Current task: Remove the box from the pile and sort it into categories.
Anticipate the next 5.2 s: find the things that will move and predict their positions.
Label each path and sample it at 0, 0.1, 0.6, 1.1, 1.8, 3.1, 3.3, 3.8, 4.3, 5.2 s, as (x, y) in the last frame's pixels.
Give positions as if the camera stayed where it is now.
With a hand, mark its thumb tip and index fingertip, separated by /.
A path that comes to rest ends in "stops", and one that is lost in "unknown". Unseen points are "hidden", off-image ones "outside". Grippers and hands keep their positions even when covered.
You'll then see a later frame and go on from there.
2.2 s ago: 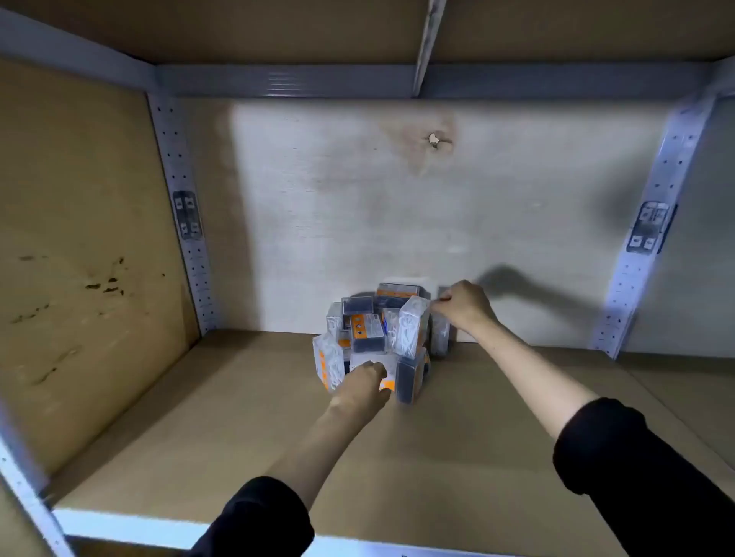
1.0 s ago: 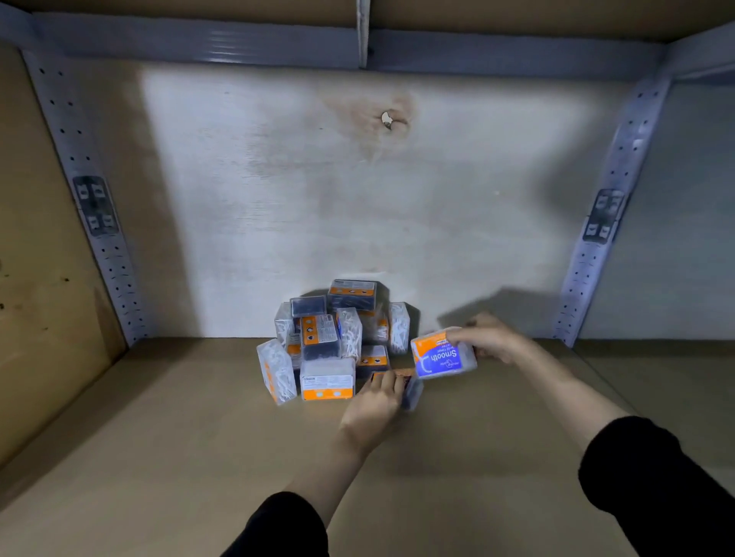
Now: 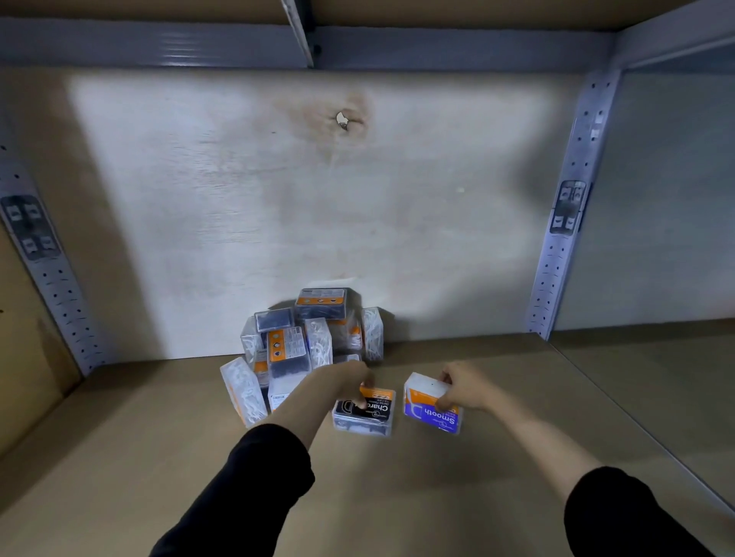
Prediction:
purple Smooth floss box: (433, 403) (433, 403) (432, 403) (490, 421) (523, 453) (532, 444) stops
black Charcoal floss box: (365, 411) (364, 409) (367, 413) (325, 426) (320, 465) stops
blue Round floss box: (319, 342) (319, 342) (319, 342) (319, 342) (319, 342) (322, 343) (334, 343) (345, 354) (341, 358) (263, 392)
black Charcoal floss box: (287, 350) (287, 350) (287, 350) (287, 350) (287, 350) (292, 348) (288, 337) (295, 340) (303, 339) (236, 337)
left hand: (360, 400)/(365, 380) (362, 400)/(366, 374) (366, 416)/(371, 382) (329, 425)/(321, 396) (326, 465)/(323, 419) (298, 355)/(299, 346) (291, 336)/(289, 323) (280, 343)/(282, 324) (310, 330)/(285, 321) (230, 332)/(218, 320)
right hand: (435, 404)/(440, 382) (435, 404)/(439, 381) (426, 401)/(433, 374) (486, 426)/(489, 400) (508, 439)/(525, 437) (315, 333)/(326, 337) (352, 349)/(356, 333) (362, 358)/(367, 349) (343, 352)/(351, 332) (270, 376)/(286, 356)

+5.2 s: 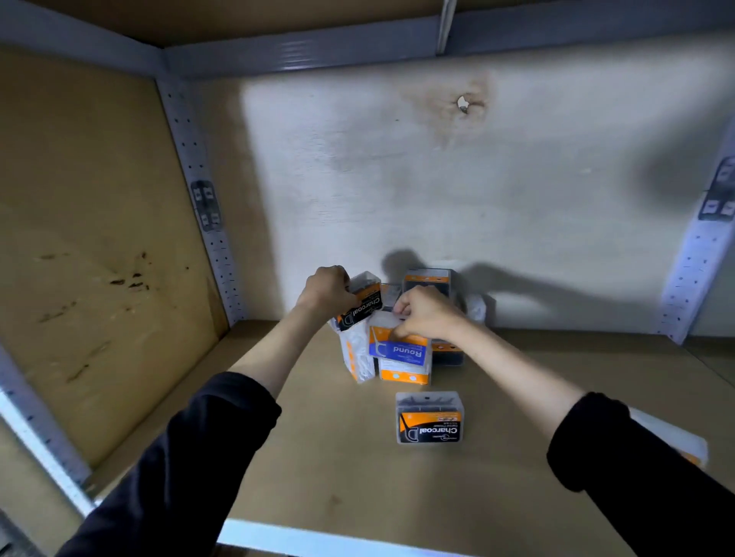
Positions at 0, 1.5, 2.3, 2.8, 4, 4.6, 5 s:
blue Round floss box: (399, 341) (265, 455) (274, 444) stops
black Charcoal floss box: (358, 302) (308, 335) (416, 363) (440, 449) (434, 451) stops
black Charcoal floss box: (448, 354) (448, 354) (448, 354) (448, 354) (448, 354) (435, 342) (437, 344)
left hand: (356, 295)/(344, 285) (307, 331)/(295, 311) (412, 357)/(401, 332) (437, 450)/(435, 410) (408, 356)/(415, 343) (410, 343)/(418, 335) (413, 364)/(415, 350)
right hand: (390, 336)/(401, 322) (278, 426)/(289, 393) (476, 433)/(495, 405) (476, 439)/(492, 407) (488, 387)/(489, 377) (445, 355)/(442, 336) (447, 349)/(443, 343)

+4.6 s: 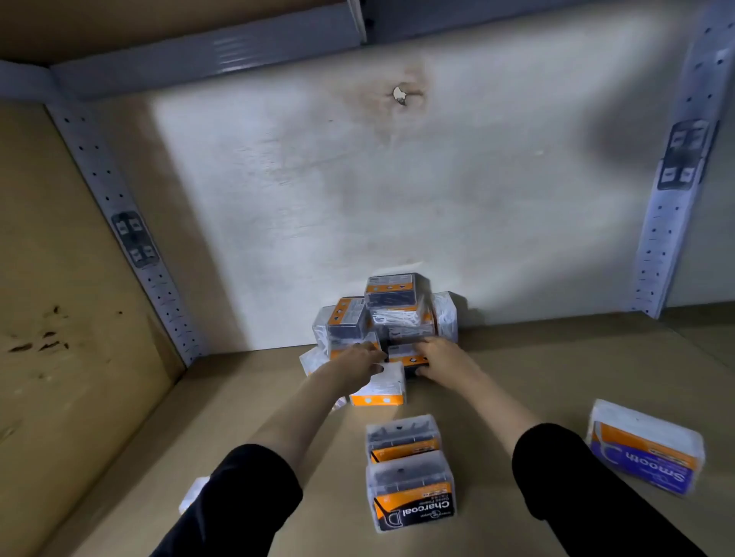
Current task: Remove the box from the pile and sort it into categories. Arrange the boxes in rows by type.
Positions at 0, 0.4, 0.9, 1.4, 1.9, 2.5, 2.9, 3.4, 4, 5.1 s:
blue Round floss box: (380, 385) (382, 388) (385, 394) (385, 394) (389, 394) (370, 380) (366, 387) (346, 396) (223, 433) (203, 478)
black Charcoal floss box: (405, 356) (408, 357) (435, 355) (434, 354) (435, 355) (449, 385) (467, 435) (469, 442) stops
left hand: (378, 362)/(387, 351) (384, 385)/(385, 368) (389, 372)/(391, 360) (399, 394)/(404, 363) (404, 397)/(409, 342) (388, 378)/(383, 341) (389, 382)/(383, 339) (372, 388)/(366, 343) (256, 418)/(250, 374) (226, 464)/(230, 426)
right hand: (419, 368)/(414, 347) (420, 361)/(416, 353) (436, 337)/(443, 344) (435, 355)/(442, 343) (437, 358)/(443, 346) (451, 386)/(460, 375) (464, 435)/(473, 421) (470, 423)/(481, 395) (275, 519)/(294, 478) outside/(292, 476)

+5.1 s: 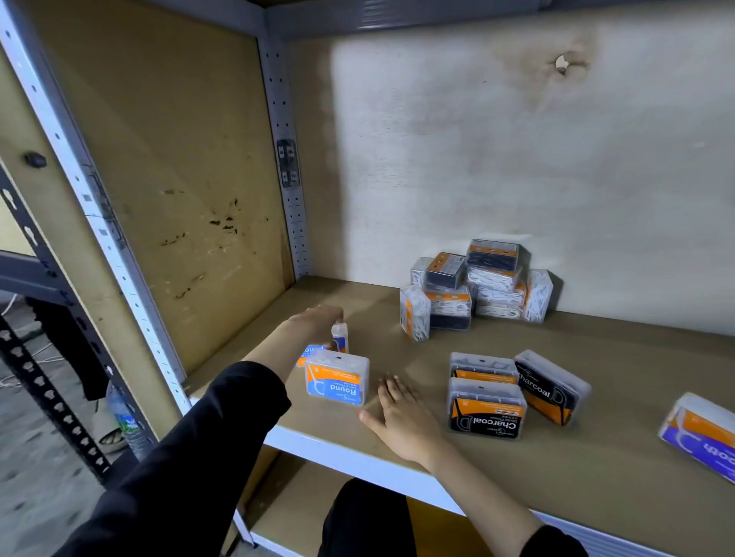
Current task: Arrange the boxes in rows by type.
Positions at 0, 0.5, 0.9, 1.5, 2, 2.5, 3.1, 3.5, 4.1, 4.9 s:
purple Smooth floss box: (415, 312) (415, 312) (415, 312) (416, 316) (398, 311) (395, 315) (392, 317) (391, 320) (404, 320) (428, 305)
black Charcoal floss box: (446, 270) (446, 270) (446, 270) (438, 273) (436, 273) (442, 270) (455, 274) (459, 283) (485, 344) (487, 342)
left hand: (333, 348)/(338, 324) (341, 338)/(347, 315) (374, 302)/(374, 291) (429, 285)/(402, 296) (392, 298)/(386, 290) (390, 309)/(385, 292) (388, 317)/(385, 302) (385, 319)/(383, 303) (398, 316)/(396, 299) (418, 298)/(416, 280)
right hand: (356, 409)/(379, 374) (367, 408)/(380, 385) (409, 352)/(416, 362) (440, 263)/(439, 255) (426, 280)/(436, 257) (431, 276)/(443, 253) (454, 253)/(473, 266) (457, 288)/(466, 282) (488, 352)/(483, 334) (498, 332)/(499, 306)

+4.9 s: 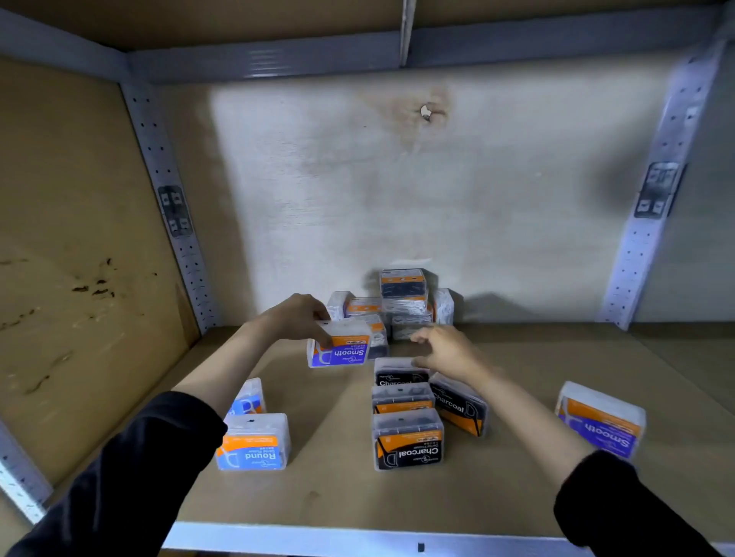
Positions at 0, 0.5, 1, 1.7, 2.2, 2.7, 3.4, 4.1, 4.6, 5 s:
purple Smooth floss box: (340, 345) (438, 320) (532, 352) (551, 380) (541, 376) stops
blue Round floss box: (376, 330) (376, 330) (376, 330) (376, 330) (376, 330) (376, 330) (366, 330) (361, 320) (357, 332) (349, 343)
black Charcoal floss box: (403, 284) (403, 284) (403, 284) (403, 284) (403, 284) (403, 284) (397, 287) (415, 278) (421, 293) (458, 351)
left hand: (330, 339)/(328, 319) (425, 319)/(420, 296) (519, 351)/(503, 333) (540, 384)/(518, 362) (494, 352)/(483, 342) (362, 328)/(370, 315) (350, 341)/(356, 316) (357, 330)/(349, 303) (352, 336)/(347, 315) (345, 350)/(340, 325)
right hand: (410, 358)/(409, 332) (505, 445)/(524, 415) (522, 466)/(529, 423) (522, 465)/(529, 424) (522, 454)/(519, 429) (440, 325)/(431, 318) (407, 296)/(403, 273) (415, 283)/(419, 269) (422, 299)/(428, 283) (460, 356)/(466, 345)

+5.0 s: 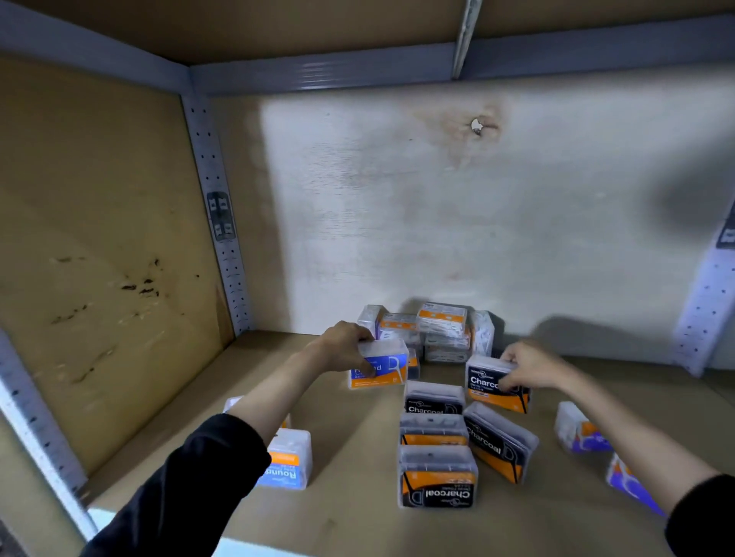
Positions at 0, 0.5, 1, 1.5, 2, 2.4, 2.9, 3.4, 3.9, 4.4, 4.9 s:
blue Round floss box: (379, 363) (361, 371) (336, 376) (324, 408) (317, 425) (317, 426) (325, 406) stops
black Charcoal floss box: (497, 384) (500, 401) stops
black Charcoal floss box: (412, 365) (412, 365) (412, 365) (412, 365) (412, 365) (412, 365) (412, 365) (403, 362) (394, 364) (392, 357) (381, 357)
left hand: (375, 371)/(371, 342) (359, 373)/(355, 345) (336, 378)/(333, 348) (317, 413)/(327, 378) (311, 419)/(322, 395) (313, 424)/(322, 400) (360, 364)/(361, 360) (395, 370)/(398, 347) (393, 362)/(393, 354) (396, 344)/(393, 340) (381, 357)/(382, 337)
right hand: (499, 390)/(506, 377) (509, 413)/(509, 397) (354, 456)/(352, 421) (306, 531)/(330, 456) (297, 517)/(331, 454) (300, 520)/(333, 457) (354, 432)/(361, 430) (453, 328)/(449, 306) (451, 323)/(454, 302) (451, 314)/(455, 299) (448, 323)/(454, 311)

